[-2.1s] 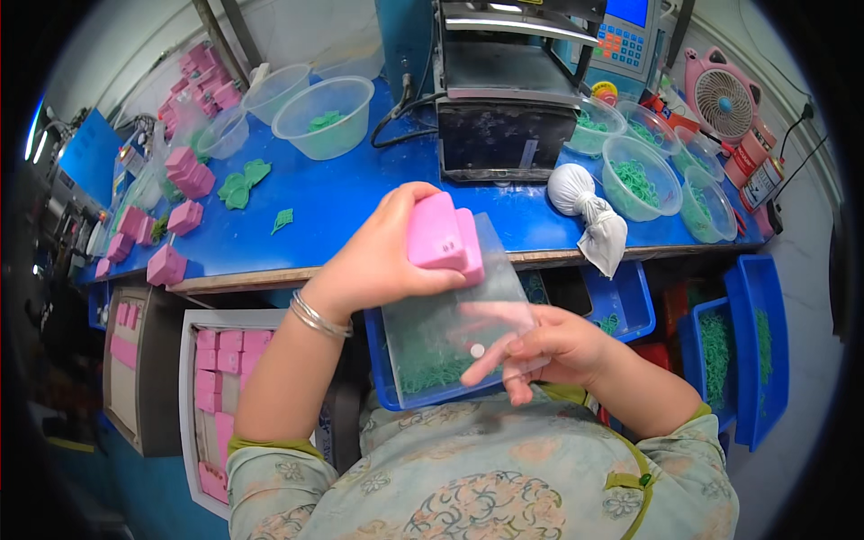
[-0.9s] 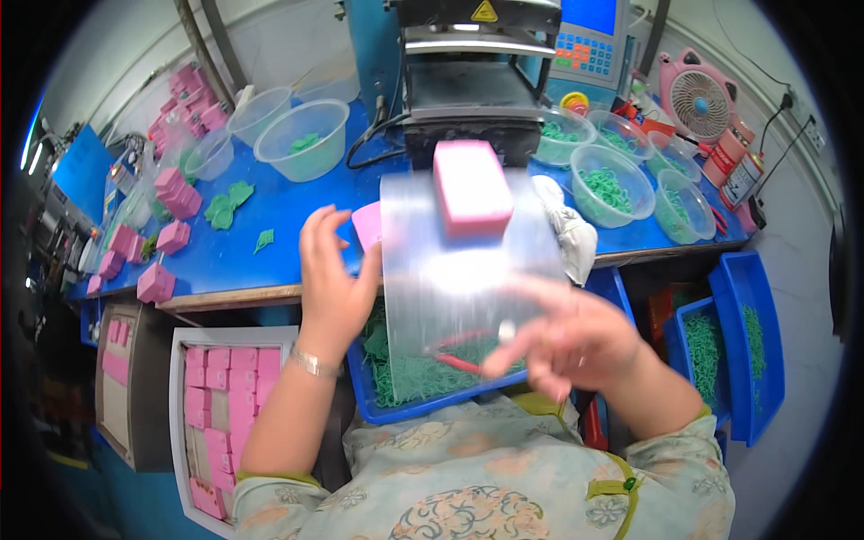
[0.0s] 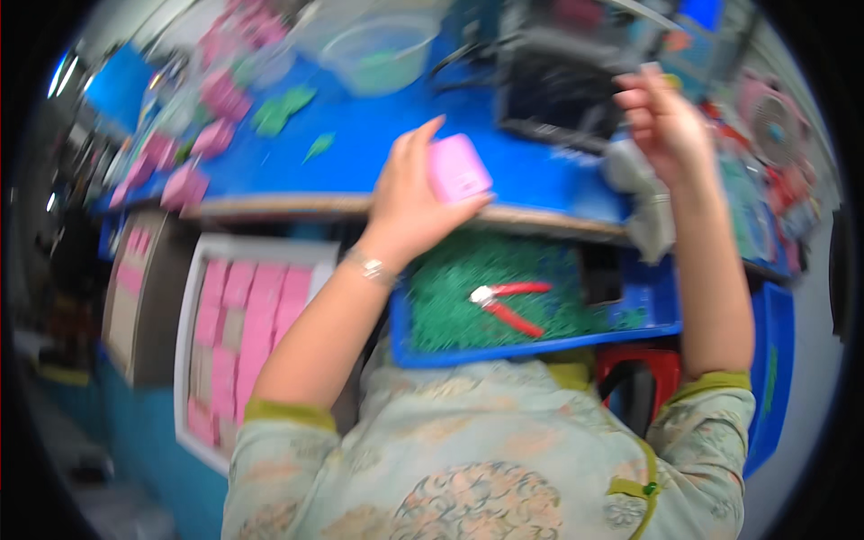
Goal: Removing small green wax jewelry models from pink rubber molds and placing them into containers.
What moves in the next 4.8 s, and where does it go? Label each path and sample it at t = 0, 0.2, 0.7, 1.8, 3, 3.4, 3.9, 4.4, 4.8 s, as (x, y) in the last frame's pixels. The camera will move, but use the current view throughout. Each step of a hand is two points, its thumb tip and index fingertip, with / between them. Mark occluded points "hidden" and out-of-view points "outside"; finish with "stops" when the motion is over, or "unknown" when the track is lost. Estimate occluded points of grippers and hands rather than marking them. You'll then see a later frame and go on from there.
pink rubber mold: (458, 169) (380, 233) (235, 319) hidden hidden hidden hidden hidden hidden
pink rubber mold with yellow cavity: hidden hidden hidden (470, 316) (473, 336) (454, 341) (459, 294) (488, 312) (467, 284)
pink and yellow mold insert: hidden hidden hidden hidden (497, 332) (540, 307) (581, 174) stops
left hand: (478, 200)/(438, 122) (418, 257)/(355, 194) (243, 325)/(237, 320) (481, 356)/(489, 281) (468, 339)/(491, 287) (426, 335)/(487, 287) (432, 283)/(453, 270) (525, 350)/(484, 286) (432, 286)/(450, 218)
right hand: (648, 66)/(618, 78) (676, 78)/(651, 75) (676, 70)/(646, 75) (448, 323)/(462, 299) (512, 319)/(496, 345) (573, 279)/(544, 305) (537, 275)/(525, 277) (497, 306)/(493, 274) (535, 292)/(532, 239)

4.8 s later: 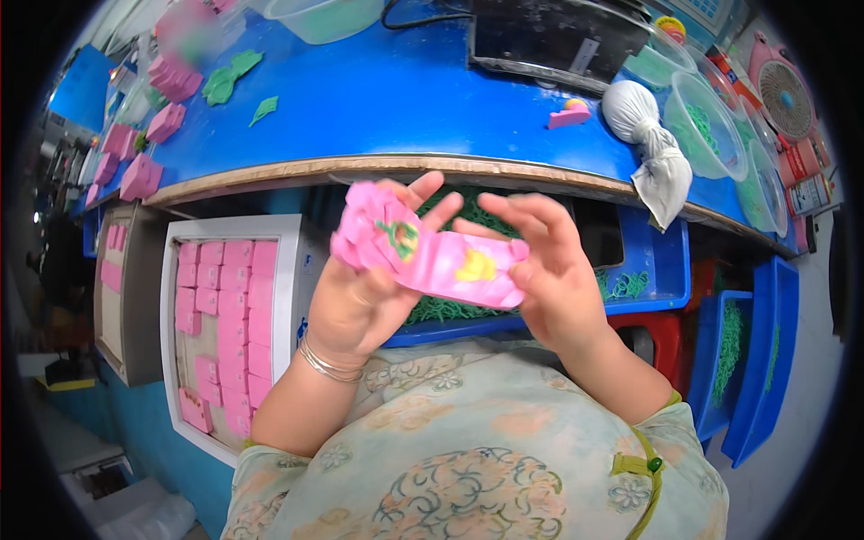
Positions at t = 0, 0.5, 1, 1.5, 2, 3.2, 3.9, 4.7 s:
pink rubber mold with yellow cavity: (425, 256) (416, 289) (397, 288) (416, 287) (428, 284) (433, 280) (453, 219) (422, 106)
green wax ring: (400, 238) (416, 257) (388, 253) (424, 267) (438, 263) (434, 274) (477, 223) (527, 162)
left hand: (370, 270)/(400, 176) (362, 207)/(436, 237) (335, 199)/(428, 239) (367, 216)/(444, 230) (383, 211)/(442, 230) (384, 226)/(433, 209) (494, 309)/(440, 159) (452, 153)/(398, 74)
right hand: (514, 261)/(510, 194) (446, 270)/(436, 233) (459, 256)/(454, 261) (453, 268)/(454, 250) (485, 229)/(484, 217) (453, 287)/(452, 270) (503, 290)/(491, 246) (539, 195)/(500, 218)

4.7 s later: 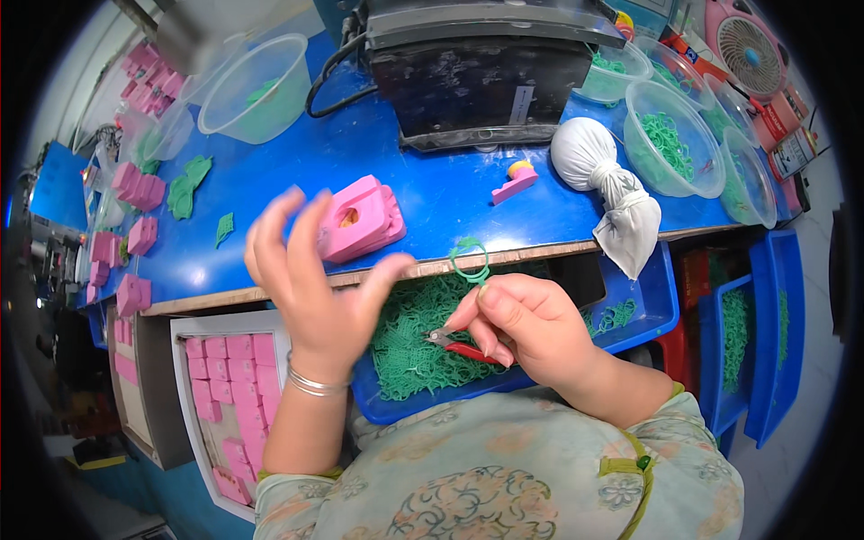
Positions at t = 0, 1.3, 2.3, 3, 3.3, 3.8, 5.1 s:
pink rubber mold with yellow cavity: (360, 220) (360, 220) (360, 220) (416, 326) (386, 346) (404, 376) (439, 378)
pink and yellow mold insert: (514, 182) (514, 182) (514, 182) (514, 182) (514, 182) (514, 182) (457, 354)
green wax ring: (468, 261) (434, 373) (753, 107) hidden hidden hidden hidden
white cloth powder pouch: (606, 185) (606, 185) (606, 185) (606, 185) (606, 185) (578, 215) (596, 192)
left hand: (398, 256)/(321, 201) (422, 381)/(421, 370) (345, 274)/(292, 220) (425, 343)/(409, 291) (344, 301)/(381, 280) (360, 308)/(433, 305) (415, 370)/(417, 337)
right hand: (485, 294)/(451, 324) (449, 375)/(445, 368) (757, 118)/(760, 116) (679, 283)/(700, 244) (462, 445)/(454, 397) (582, 262)/(579, 229) (475, 354)/(465, 340)

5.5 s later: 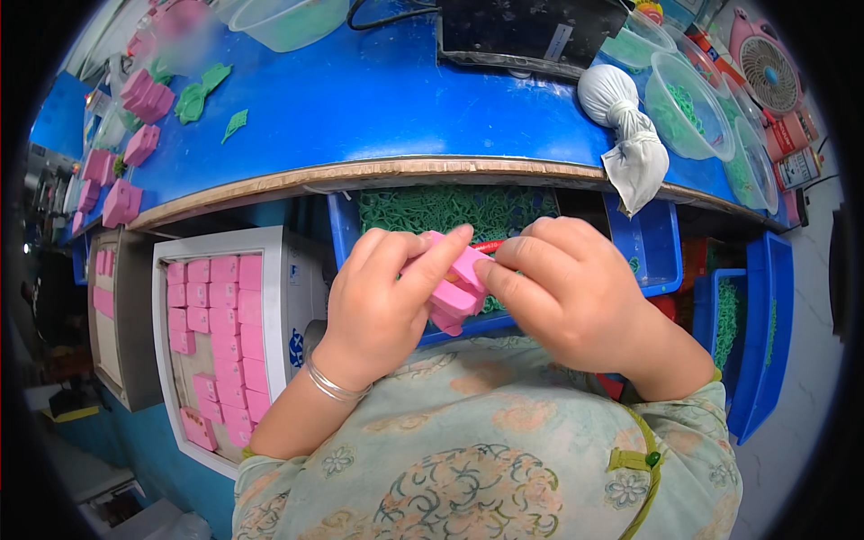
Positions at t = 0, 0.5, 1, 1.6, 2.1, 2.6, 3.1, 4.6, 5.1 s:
clear plastic plate: hidden hidden hidden hidden hidden hidden hidden (471, 234) (478, 269)
pink rubber mold with yellow cavity: (452, 283) (485, 321) (491, 286) (467, 294) (466, 277) (463, 264) (407, 187) (471, 222) (478, 192)
left hand: (417, 282)/(446, 238) (486, 324)/(475, 293) (475, 277)/(462, 261) (450, 263)/(445, 242) (450, 269)/(464, 219) (477, 292)/(465, 222) (434, 223)/(410, 138) (453, 266)/(461, 209) (468, 269)/(440, 182)
right hand: (515, 303)/(503, 269) (455, 242)/(481, 260) (487, 256)/(490, 245) (472, 309)/(463, 272) (476, 296)/(476, 279) (478, 283)/(489, 237) (514, 172)/(493, 118) (517, 343)/(475, 274) (531, 358)/(486, 290)

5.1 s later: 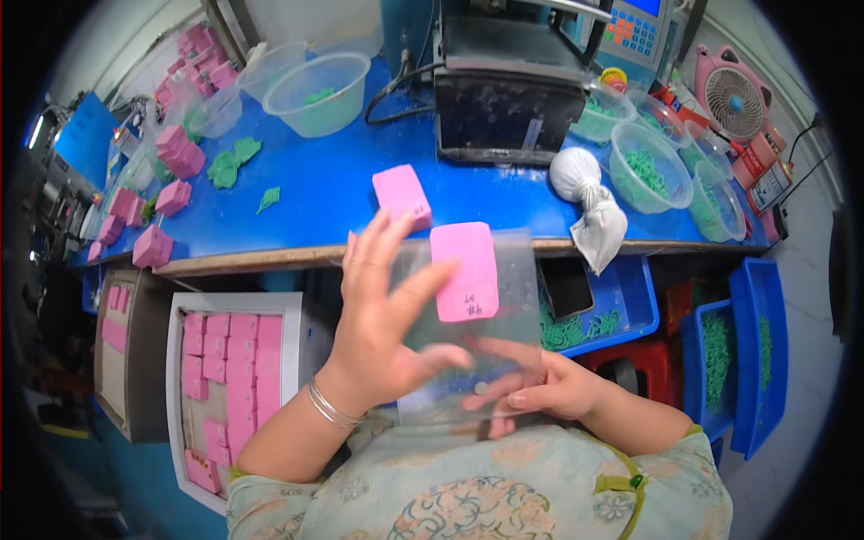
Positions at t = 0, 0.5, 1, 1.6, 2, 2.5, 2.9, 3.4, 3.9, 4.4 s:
clear plastic plate: (468, 331) (536, 115) (501, 43) (501, 43) (501, 43) (501, 43) (501, 43) (501, 43) (501, 43) hidden
pink rubber mold: (401, 196) (404, 200) (395, 209) (188, 384) (181, 389) (181, 389) (181, 389) hidden hidden hidden
pink rubber mold with yellow cavity: (463, 271) (537, 48) (494, 17) hidden hidden hidden hidden hidden hidden hidden
pink rubber mold with yellow cavity: hidden hidden hidden hidden hidden hidden hidden (416, 330) (407, 334) (392, 390)
left hand: (458, 327)/(436, 265) (431, 231)/(396, 168) (431, 239)/(386, 172) (217, 378)/(187, 377) (227, 395)/(205, 390) (215, 424)/(197, 413) (226, 415)/(193, 396) (451, 409)/(426, 306) (422, 370)/(404, 313) (374, 396)/(409, 352)
right hand: (517, 400)/(477, 349) (643, 157)/(564, 120) (586, 69)/(560, 92) (627, 83)/(603, 82) (630, 77)/(608, 74) (619, 81)/(597, 80) (534, 228)/(521, 242) (393, 370)/(407, 322) (423, 343)/(429, 369) (524, 284)/(498, 323)

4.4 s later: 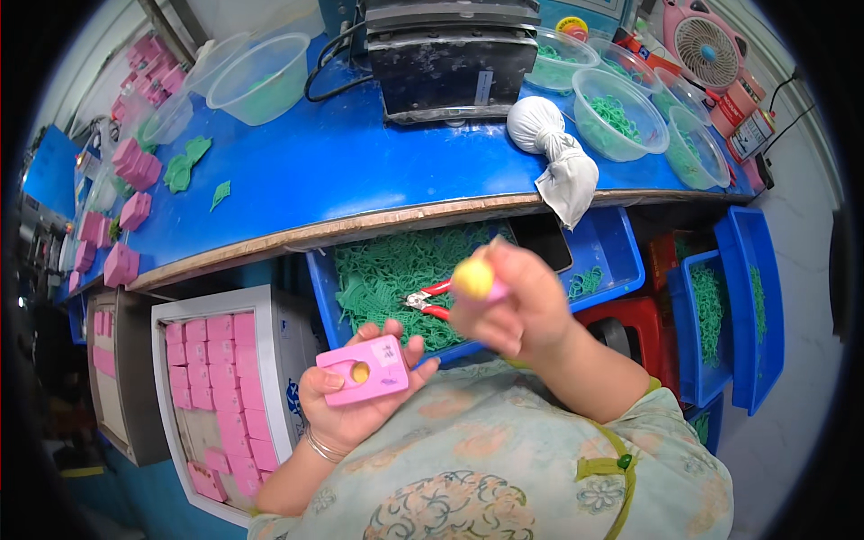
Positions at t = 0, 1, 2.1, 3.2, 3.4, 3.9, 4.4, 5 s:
pink rubber mold with yellow cavity: (362, 371) (423, 345) (372, 341) (399, 330) (397, 334) (396, 338) (328, 258) (335, 169)
pink and yellow mold insert: (478, 282) (463, 171) stops
green wax ring: hidden hidden (387, 337) (385, 333) (385, 332) (400, 333) (476, 226) (414, 271)
left hand: (343, 379)/(376, 328) (456, 403)/(432, 301) (312, 288)/(381, 298) (389, 314)/(388, 289) (353, 298)/(389, 286) (331, 302)/(393, 285) (346, 246)/(299, 201) (424, 298)/(419, 273)
right hand: (491, 243)/(465, 288) (434, 325)/(415, 309) (403, 343)/(392, 325) (403, 337)/(399, 306) (414, 343)/(401, 323) (416, 332)/(413, 321) (474, 261)/(479, 283) (438, 296)/(427, 321)

